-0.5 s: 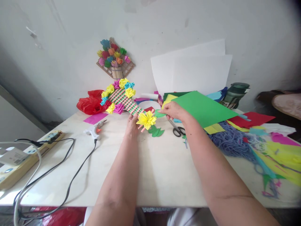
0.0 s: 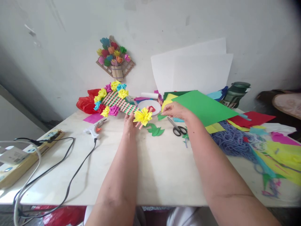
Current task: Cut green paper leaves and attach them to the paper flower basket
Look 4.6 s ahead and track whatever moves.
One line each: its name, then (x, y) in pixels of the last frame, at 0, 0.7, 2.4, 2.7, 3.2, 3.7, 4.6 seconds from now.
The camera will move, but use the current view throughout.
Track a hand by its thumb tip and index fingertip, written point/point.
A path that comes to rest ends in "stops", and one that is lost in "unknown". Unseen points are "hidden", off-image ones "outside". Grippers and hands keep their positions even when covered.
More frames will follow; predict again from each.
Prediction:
green paper leaf: (161, 117) (158, 120) (160, 124) stops
green paper leaf: hidden hidden hidden (156, 129) (161, 121) hidden hidden

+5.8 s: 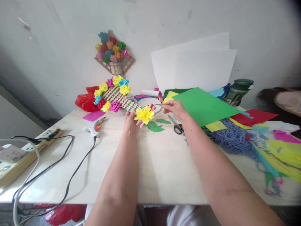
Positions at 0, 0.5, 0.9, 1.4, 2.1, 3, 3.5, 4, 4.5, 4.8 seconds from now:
woven paper flower basket: (119, 99) (121, 97) (120, 97) (119, 97) (123, 95) (126, 93) (120, 96) (120, 96) (119, 97) (118, 98)
green paper leaf: (159, 105) (157, 110) (155, 111) (157, 112) (159, 115) (158, 113) (158, 111) (158, 110) (157, 109) (155, 107)
left hand: (136, 109)/(134, 106) (136, 109)/(135, 107) (137, 109)/(135, 106) (136, 109)/(135, 105) (140, 109)/(138, 107) (142, 109)/(139, 107) (139, 108)/(136, 105) stops
right hand: (160, 105)/(163, 106) (157, 108)/(159, 108) (153, 112)/(154, 111) (162, 98)/(155, 110) (160, 113)/(159, 115) (158, 116)/(161, 117) (160, 121)/(163, 121) (159, 130)/(160, 128) (157, 126)/(160, 126) (154, 128)/(156, 127)

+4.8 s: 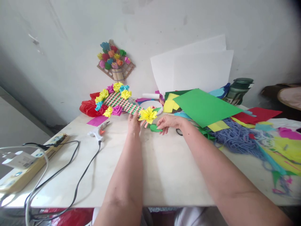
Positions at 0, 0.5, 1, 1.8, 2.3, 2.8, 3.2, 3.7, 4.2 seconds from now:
woven paper flower basket: (121, 102) (121, 102) (120, 102) (118, 103) (119, 103) (119, 103) (119, 102) (125, 102) (134, 99)
green paper leaf: (157, 110) (158, 110) (158, 110) (156, 108) (156, 108) (156, 108) (157, 109) (160, 113) (164, 123)
green paper leaf: (155, 128) (153, 128) (151, 126) (149, 124) (149, 124) (148, 124) (148, 124) (149, 128) (148, 134)
left hand: (139, 111)/(137, 109) (139, 111)/(136, 109) (139, 111)/(136, 107) (139, 111)/(135, 107) (139, 111)/(135, 108) (138, 111)/(136, 109) (139, 111)/(136, 108) (141, 112)/(139, 110) (146, 115)/(145, 112)
right hand: (156, 130)/(158, 129) (152, 128)/(157, 128) (152, 126)/(152, 126) (150, 125)/(150, 126) (149, 125)/(150, 126) (148, 126)/(148, 128) (148, 126)/(148, 128) (159, 130)/(156, 129) (160, 119)/(157, 120)

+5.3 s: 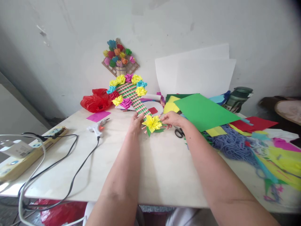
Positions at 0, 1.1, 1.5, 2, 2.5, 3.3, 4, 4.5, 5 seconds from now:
woven paper flower basket: (133, 98) (133, 98) (132, 98) (132, 99) (139, 101) (123, 99) (82, 97) (71, 99) (97, 103)
green paper leaf: (161, 121) (160, 118) (162, 119) (161, 118) (163, 123) (159, 112) (133, 101) hidden hidden
green paper leaf: (149, 132) (148, 131) (148, 131) (147, 131) (147, 134) (149, 126) (117, 118) (108, 122) (129, 120)
white hot glue gun: (96, 129) (96, 129) (96, 129) (96, 129) (96, 129) (96, 129) (96, 129) (120, 123) (144, 116)
left hand: (146, 113)/(144, 111) (146, 113)/(143, 111) (145, 113)/(143, 111) (145, 113)/(143, 111) (147, 115)/(146, 114) (141, 108)/(138, 107) (108, 101)/(105, 105) (98, 103)/(98, 106) (121, 109)/(118, 109)
right hand: (160, 125)/(160, 124) (158, 120)/(160, 121) (159, 111)/(160, 117) (163, 111)/(164, 116) (162, 114)/(161, 118) (159, 119)/(159, 124) unknown

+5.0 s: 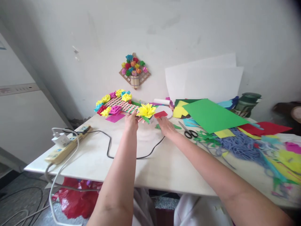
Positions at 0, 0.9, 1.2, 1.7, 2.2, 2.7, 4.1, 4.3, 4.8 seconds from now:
woven paper flower basket: (122, 105) (132, 119) stops
green paper leaf: (146, 120) (155, 130) (158, 132) stops
white hot glue gun: (156, 118) (177, 114) (178, 113) (176, 113) (173, 113) (173, 113) (178, 117) (177, 121) (184, 125)
left hand: (139, 110)/(136, 111) (147, 123)/(143, 123) (149, 124)/(148, 125) (147, 119)/(145, 122) (154, 125)/(153, 117) unknown
right hand: (163, 125)/(157, 120) (183, 123)/(181, 116) (184, 123)/(182, 116) (182, 123)/(179, 116) (179, 123)/(177, 117) (179, 122)/(177, 115) (186, 123)/(183, 119) (184, 126)/(181, 123) (183, 128)/(182, 127)

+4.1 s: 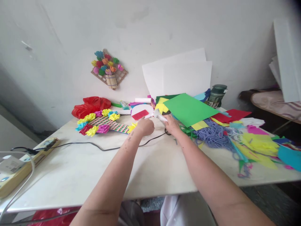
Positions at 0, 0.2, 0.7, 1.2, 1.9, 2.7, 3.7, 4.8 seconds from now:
white hot glue gun: (157, 116) (156, 120) (163, 123) (165, 125) (155, 122) (157, 126) stops
left hand: (152, 127)/(151, 131) (149, 121)/(149, 124) (161, 127)/(163, 124) (161, 128)/(163, 128) (162, 129)/(163, 129) (131, 115)/(133, 110) (146, 120)/(149, 117) (146, 121)/(149, 119)
right hand: (165, 121)/(162, 117) (164, 124)/(161, 121) (162, 126)/(162, 125) unknown

